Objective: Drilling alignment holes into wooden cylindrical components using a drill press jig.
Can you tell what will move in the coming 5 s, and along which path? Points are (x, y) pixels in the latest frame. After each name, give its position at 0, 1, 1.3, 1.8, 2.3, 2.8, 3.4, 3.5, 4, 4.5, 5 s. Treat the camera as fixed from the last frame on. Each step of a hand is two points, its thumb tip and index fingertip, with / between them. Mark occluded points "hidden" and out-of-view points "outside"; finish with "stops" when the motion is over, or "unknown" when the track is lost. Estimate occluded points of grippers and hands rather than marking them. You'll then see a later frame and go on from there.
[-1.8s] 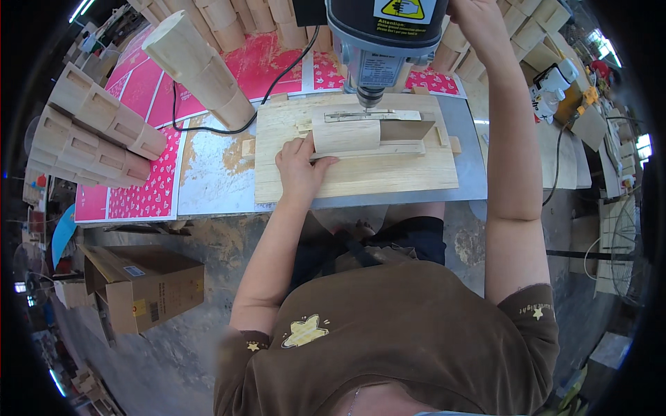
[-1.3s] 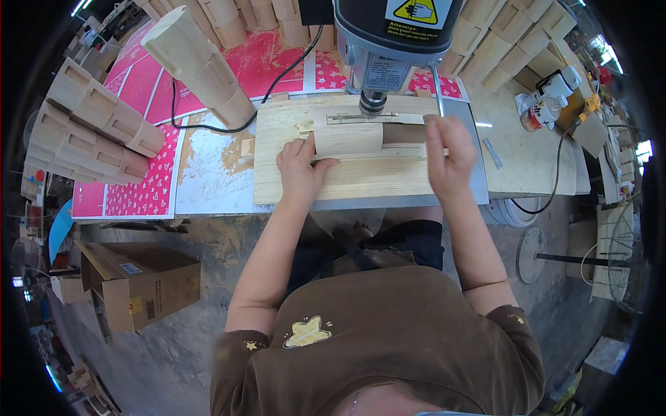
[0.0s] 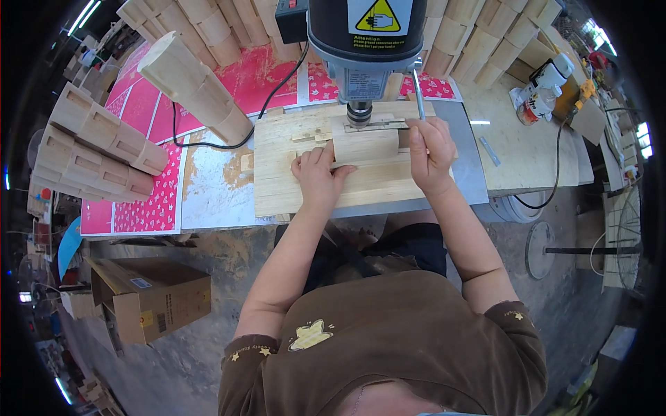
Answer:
slotted wooden cylinder: (365, 141) (288, 156) (315, 164) (362, 147) (343, 144) (341, 144) (341, 144) (350, 143) (365, 141) (364, 140) (358, 142)
wooden jig with metal guide: (405, 139) (378, 147) (377, 154) (401, 145) (385, 141) (384, 142) (384, 142) (393, 141) (406, 140) (405, 139) (399, 142)
drill press feed lever with red knob: (419, 98) hidden hidden hidden hidden (442, 54) (435, 74) (440, 42) (428, 85) (436, 56) hidden
left hand: (353, 169)/(334, 141) (283, 170)/(276, 166) (299, 149)/(297, 166) (354, 181)/(332, 150) (332, 175)/(313, 144) (331, 173)/(311, 144) (332, 173)/(313, 144) (339, 171)/(321, 142) (352, 169)/(334, 140) (351, 169)/(334, 140) (342, 168)/(333, 150)
right hand: (414, 125)/(412, 121) (408, 143)/(415, 127) (408, 153)/(413, 136) (407, 145)/(405, 119) (416, 101)/(428, 74) (445, 36)/(444, 39) (442, 78)/(440, 86) (446, 14)/(442, 25) (431, 112)/(430, 117) (443, 37)/(444, 36) (407, 130)/(412, 116)

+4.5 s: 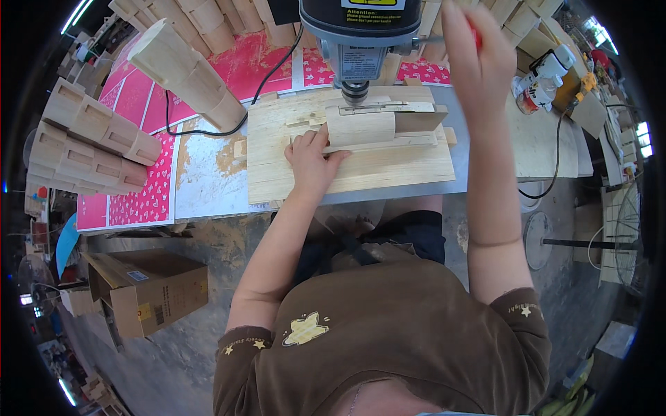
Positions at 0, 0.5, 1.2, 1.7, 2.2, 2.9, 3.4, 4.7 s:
slotted wooden cylinder: (360, 125) (354, 126) (307, 146) (352, 133) (337, 128) (336, 129) (336, 130) (362, 126)
wooden jig with metal guide: (403, 124) (396, 127) (376, 139) (393, 133) (380, 126) (379, 125) (380, 127) (404, 123)
drill press feed lever with red knob: (435, 40) hidden hidden hidden hidden (431, 6) (423, 78) (422, 78)
left hand: (347, 154)/(329, 125) (338, 153)/(328, 135) (286, 130)/(286, 148) (339, 147)/(323, 140) (327, 159)/(304, 130) (324, 158)/(302, 128) (325, 159)/(303, 129) (349, 154)/(327, 121)
right hand: (442, 18)/(443, 18) (404, 114)/(409, 100) (407, 136)/(412, 118) (402, 134)/(401, 110) (393, 123)/(390, 86) outside (412, 111)/(411, 105) (418, 103)/(415, 102)

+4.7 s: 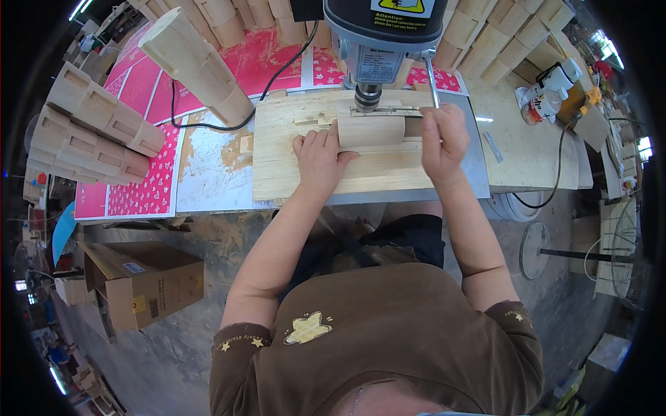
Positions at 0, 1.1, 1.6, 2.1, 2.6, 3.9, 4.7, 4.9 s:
slotted wooden cylinder: (370, 128) (207, 181) (145, 161) stops
slotted wooden cylinder: (172, 40) (172, 40) (172, 40) (172, 40) (179, 40) (351, 127) stops
wooden jig with metal guide: (412, 128) (402, 154) (405, 151) (401, 151) (390, 156) (394, 129) stops
drill press feed lever with red knob: (433, 84) hidden hidden hidden (451, 4) hidden (459, 8) (458, 57)
left hand: (355, 155)/(336, 121) (213, 202)/(190, 188) (154, 159)/(141, 156) (155, 107)/(120, 118) (208, 54)/(152, 50) (345, 170)/(319, 134) (332, 158)/(316, 130) (334, 160)/(318, 135)
right hand: (429, 109)/(427, 107) (446, 156)/(448, 144) (448, 160)/(450, 148) (444, 165)/(445, 151) (435, 164)/(438, 148) (415, 129)/(418, 109) outside (477, 54)/(471, 50)

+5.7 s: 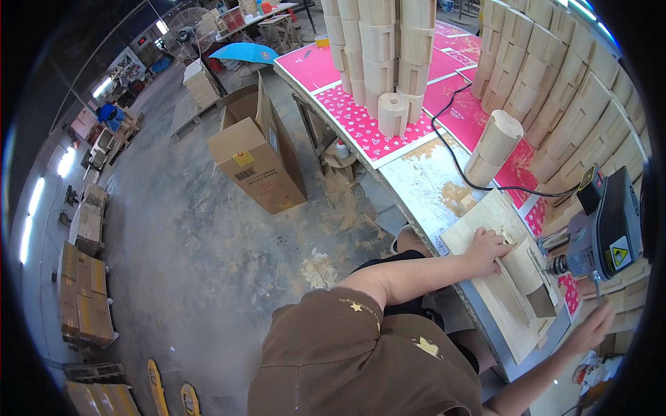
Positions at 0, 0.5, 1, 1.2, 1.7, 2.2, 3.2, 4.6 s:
slotted wooden cylinder: (523, 266) (524, 280) (519, 278) (519, 278) (531, 280) (500, 244) (519, 285) (514, 269)
wooden jig with metal guide: (536, 296) (539, 309) (535, 305) (536, 305) (543, 309) (524, 296) (530, 313) (532, 297)
drill press feed lever with red knob: (598, 291) (597, 292) (570, 292) (596, 287) (595, 286) hidden hidden (575, 297)
left hand: (497, 277)/(512, 252) (497, 283)/(510, 261) (498, 281)/(509, 259) (498, 281)/(509, 259) (511, 283)/(514, 268) (485, 252)/(474, 238) (512, 279)/(505, 267) (494, 273)/(506, 247)
right hand: (604, 305)/(604, 299) (610, 298)/(606, 296) (559, 306)/(561, 302) (608, 293)/(609, 285) (586, 293)/(590, 284) (547, 315)/(554, 311) (530, 319)/(546, 312) (558, 309)/(561, 301)

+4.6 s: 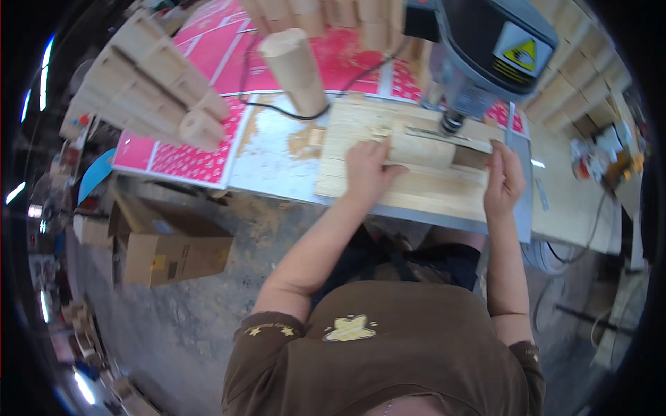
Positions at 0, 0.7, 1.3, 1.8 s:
slotted wooden cylinder: (421, 148) (439, 150) stops
wooden jig with metal guide: (462, 159) (477, 161) stops
drill press feed lever with red knob: (510, 121) (539, 76) (511, 126) (527, 73)
left hand: (403, 171)/(392, 140) (421, 173)/(411, 140) (420, 173)/(410, 139) (420, 167)/(415, 146)
right hand: (498, 154)/(494, 144) (553, 46)/(546, 49) (503, 148)/(503, 146) (530, 66)/(524, 66)

